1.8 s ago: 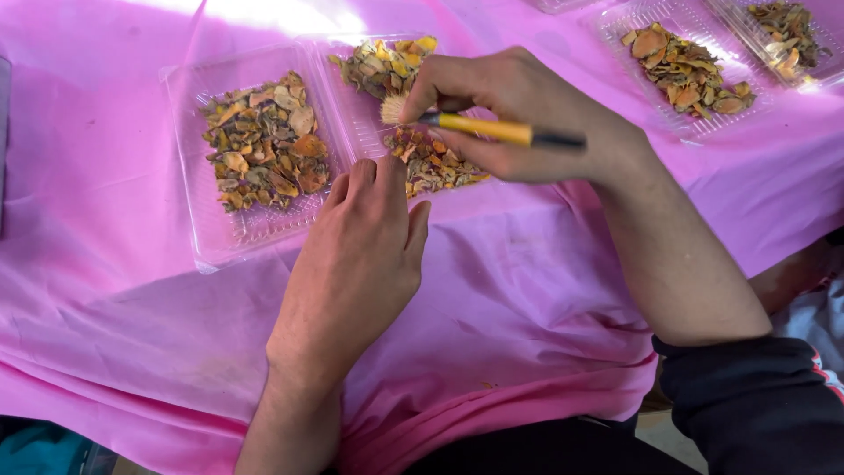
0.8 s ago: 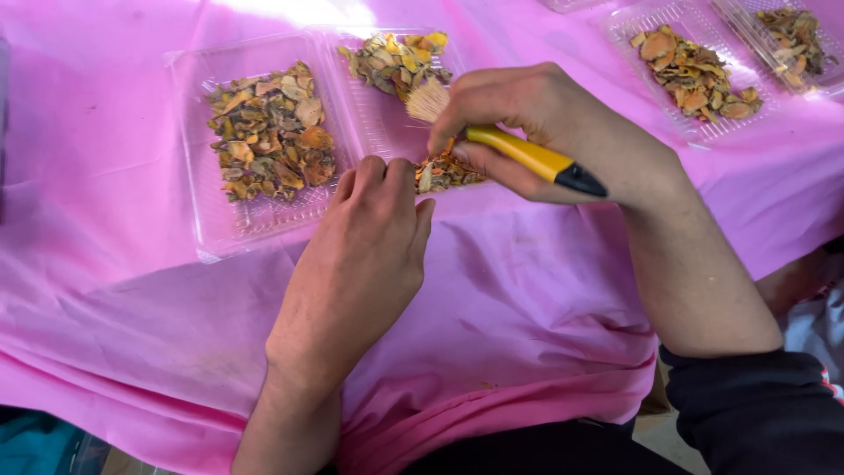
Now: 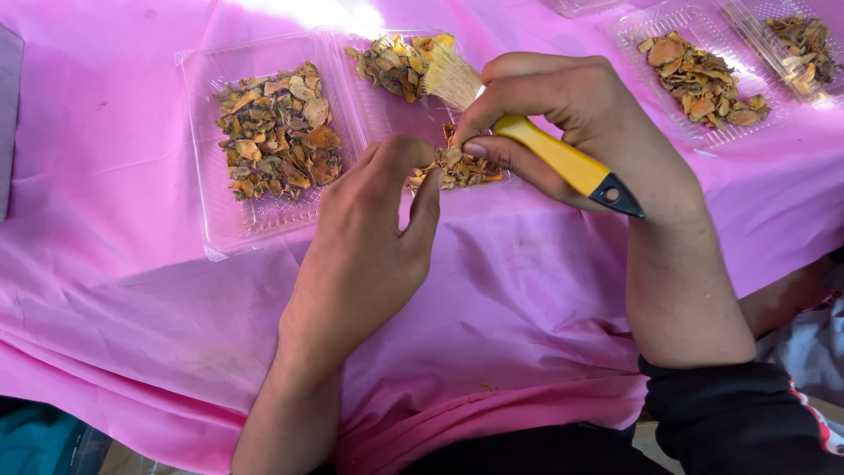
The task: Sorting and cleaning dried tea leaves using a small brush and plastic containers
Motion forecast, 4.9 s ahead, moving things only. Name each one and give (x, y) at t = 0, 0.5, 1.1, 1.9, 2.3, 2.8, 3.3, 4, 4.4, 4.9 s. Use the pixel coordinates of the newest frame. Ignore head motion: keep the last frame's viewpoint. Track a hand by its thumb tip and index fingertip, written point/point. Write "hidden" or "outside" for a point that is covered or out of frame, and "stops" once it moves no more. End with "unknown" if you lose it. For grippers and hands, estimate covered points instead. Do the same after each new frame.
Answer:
yellow-handled brush: (527, 135) (523, 140) (552, 252) (541, 243) (527, 188) (551, 182) (589, 221) (562, 230) (536, 190) (560, 180)
orange-brown dried leaf piece: (452, 154) (437, 149) (415, 142) (438, 154) (450, 160) (474, 167) (447, 145) (445, 151) (464, 167) (461, 158)
left hand: (436, 181)/(430, 183) (427, 166)/(429, 182) (396, 167)/(390, 191) (415, 158)/(409, 186) (448, 165)/(439, 197) (449, 180)/(453, 191) (430, 162)/(422, 186) (426, 173)/(422, 188) (452, 169)/(442, 196) (442, 180)/(436, 194)
right hand: (463, 139)/(458, 144) (456, 140)/(451, 137) (487, 238)/(487, 199) (493, 227)/(483, 187) (461, 167)/(472, 145) (490, 166)/(489, 164) (540, 194)/(565, 142) (494, 190)/(492, 190) (477, 174)/(472, 148) (509, 146)/(522, 106)

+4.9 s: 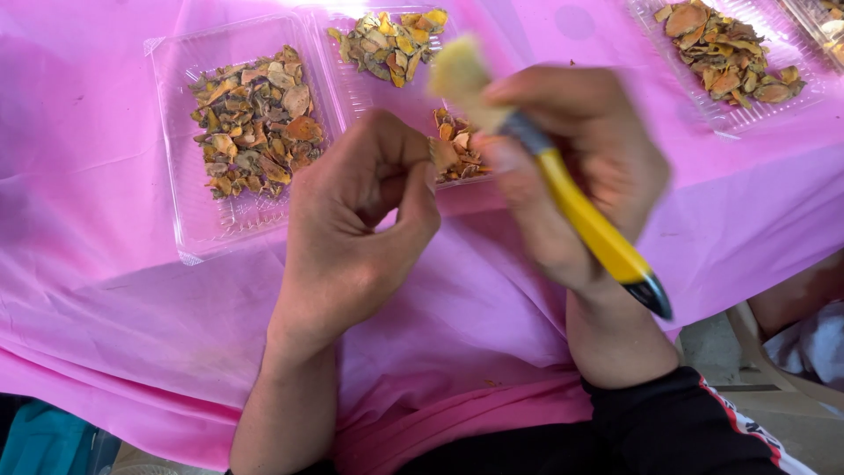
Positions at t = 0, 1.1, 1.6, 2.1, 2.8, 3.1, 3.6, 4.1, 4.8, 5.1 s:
yellow-handled brush: (554, 178) (505, 113) (458, 11) (489, 111) (503, 124) (506, 133) (520, 178) (598, 248) (540, 239) (550, 230)
orange-brown dried leaf piece: (443, 154) (395, 127) (408, 27) hidden hidden hidden hidden hidden hidden hidden
tan dried leaf piece: hidden hidden hidden hidden (411, 131) (407, 139) (419, 155) (407, 151) (401, 150) (415, 150)
left hand: (424, 178)/(413, 196) (389, 152)/(380, 174) (411, 190)/(402, 203) (415, 195)/(400, 216) (406, 157)/(402, 173) (401, 162)/(392, 173) (408, 168)/(408, 189) (390, 163)/(378, 192) (387, 164)/(385, 175) (400, 164)/(403, 174)
right hand: (495, 140)/(510, 94) (399, 129)/(422, 130) (414, 4)/(421, 33) (436, 138)/(439, 130) (414, 133)/(425, 115) (417, 142)/(414, 112) (433, 150)/(441, 144) (530, 193)/(588, 99) (449, 197)/(450, 187) (465, 187)/(464, 177)

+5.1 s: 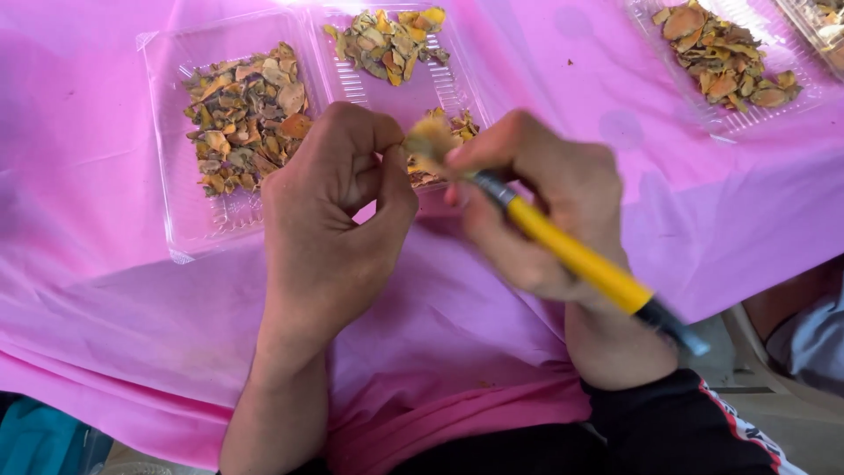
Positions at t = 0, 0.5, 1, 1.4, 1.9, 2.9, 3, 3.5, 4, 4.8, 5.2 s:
yellow-handled brush: (543, 231) (538, 204) (554, 197) (546, 201) (583, 253) (521, 13) (534, 68) (523, 103) (507, 111) (534, 141) (518, 187)
tan dried leaf piece: (409, 150) (434, 151) (445, 163) (445, 167) hidden hidden hidden hidden hidden hidden hidden
yellow dried leaf piece: hidden hidden hidden hidden hidden hidden hidden hidden (410, 140) (409, 140) (374, 144)
left hand: (393, 163)/(396, 174) (418, 166)/(415, 184) (426, 178)/(437, 179) (431, 186)/(423, 193) (412, 178)/(409, 189) (428, 203)/(407, 205) (426, 202)/(406, 209) (424, 196)/(402, 212) (400, 160)/(395, 170) (394, 166)/(386, 185) (364, 167)/(342, 189)
right hand: (459, 187)/(457, 177) (465, 156)/(459, 144) (460, 167)/(464, 155) (449, 169)/(450, 151) (507, 223)/(521, 174) (477, 17)/(443, 45) (465, 82)/(451, 82) (454, 135)/(461, 128) (411, 144)/(418, 129) (421, 139)/(424, 134) (422, 156)/(439, 90)

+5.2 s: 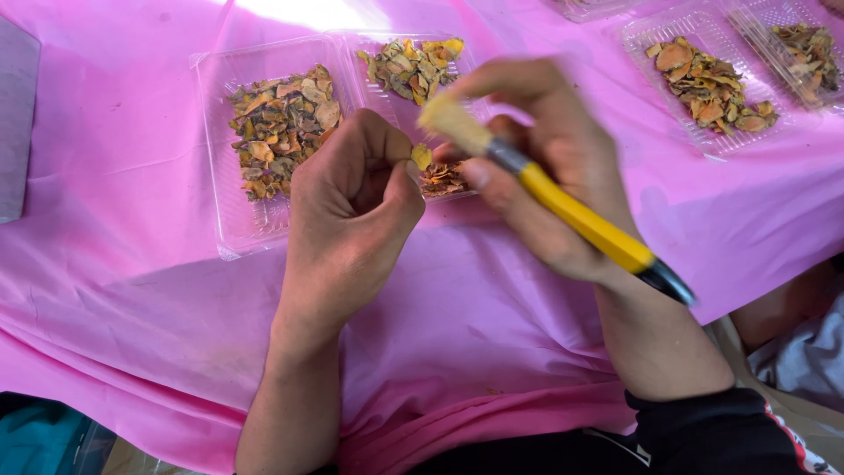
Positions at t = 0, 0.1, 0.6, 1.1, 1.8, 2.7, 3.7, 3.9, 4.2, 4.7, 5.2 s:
yellow-handled brush: (551, 193) (580, 202) (574, 224) (520, 196) (549, 180) (527, 147) (519, 119) (528, 138) (524, 156) (525, 148) (530, 155)
yellow dried leaf piece: (421, 156) (415, 155) (407, 153) (439, 163) (447, 160) (434, 147) hidden hidden hidden hidden hidden
left hand: (409, 176)/(394, 194) (403, 174)/(394, 188) (396, 175)/(385, 187) (432, 163)/(412, 201) (435, 174)/(426, 195) (430, 166)/(418, 186) (448, 210)/(426, 222) (447, 211)/(426, 220) (448, 209)/(426, 222) (449, 210)/(429, 217) (450, 201)/(435, 212)
right hand: (467, 166)/(484, 111) (485, 177)/(525, 106) (493, 176)/(469, 182) (446, 175)/(449, 154) (482, 145)/(471, 112) (438, 139)/(436, 133) (459, 134)/(462, 121) (463, 149)/(462, 160) (464, 177)/(467, 173) (461, 170)/(468, 170) (464, 162)/(470, 162)

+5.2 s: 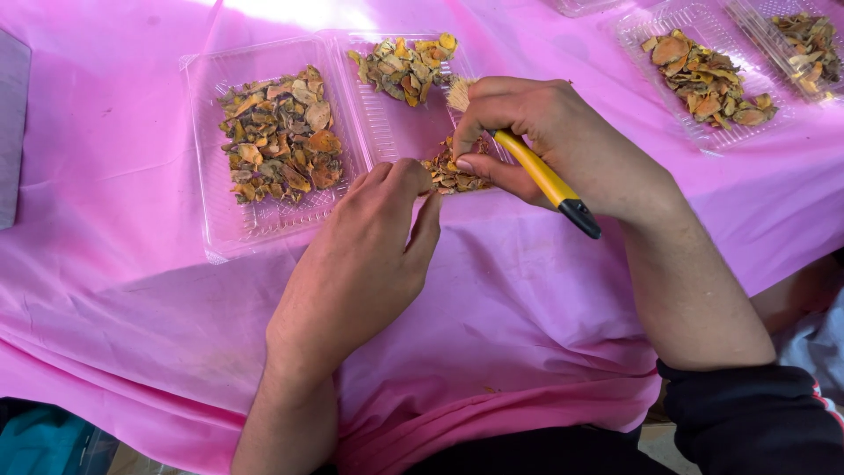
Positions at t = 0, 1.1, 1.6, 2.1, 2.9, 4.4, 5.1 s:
yellow-handled brush: (520, 153) (525, 244) (543, 219) (537, 182) (540, 235) (622, 146) (516, 166)
small brown dried leaf piece: (454, 161) hidden (410, 164) (432, 173) hidden hidden hidden
left hand: (438, 201)/(424, 212) (402, 173)/(398, 195) (404, 170)/(395, 194) (421, 176)/(419, 177) (413, 178)/(395, 200) (495, 394)/(496, 400) (471, 386)/(477, 382)
right hand: (453, 161)/(459, 161) (463, 210)/(470, 199) (470, 171)/(459, 172) (457, 152)/(454, 147) (473, 207)/(488, 168) (546, 120)/(529, 124) (474, 179)/(479, 182)

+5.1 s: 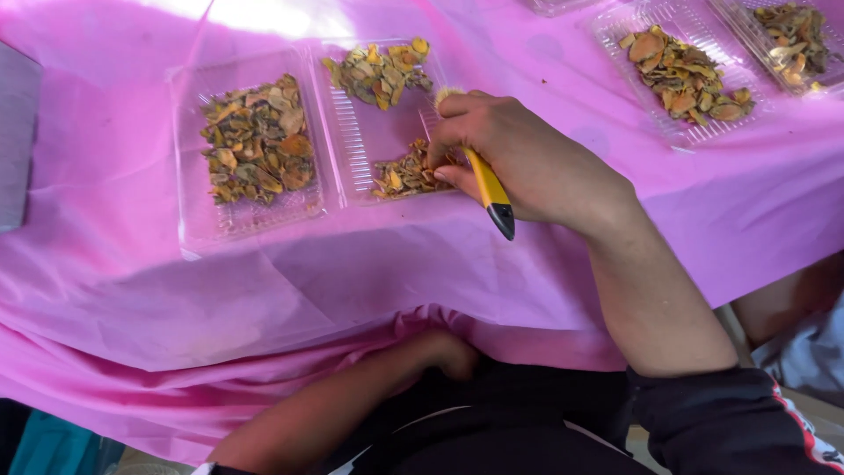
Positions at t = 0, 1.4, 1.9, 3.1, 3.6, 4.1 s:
yellow-handled brush: (476, 164) (494, 128) (491, 130) (507, 151) (506, 151) (524, 144)
left hand: (468, 384)/(476, 381) (468, 391)/(474, 394) (468, 393)/(475, 391) (462, 392)/(467, 396) (466, 391)/(469, 393) (464, 351)/(472, 345)
right hand: (435, 177)/(441, 180) (416, 141)/(427, 139) (412, 145)/(424, 138) (427, 160)/(436, 155) (430, 156)/(438, 152) (447, 145)/(452, 136)

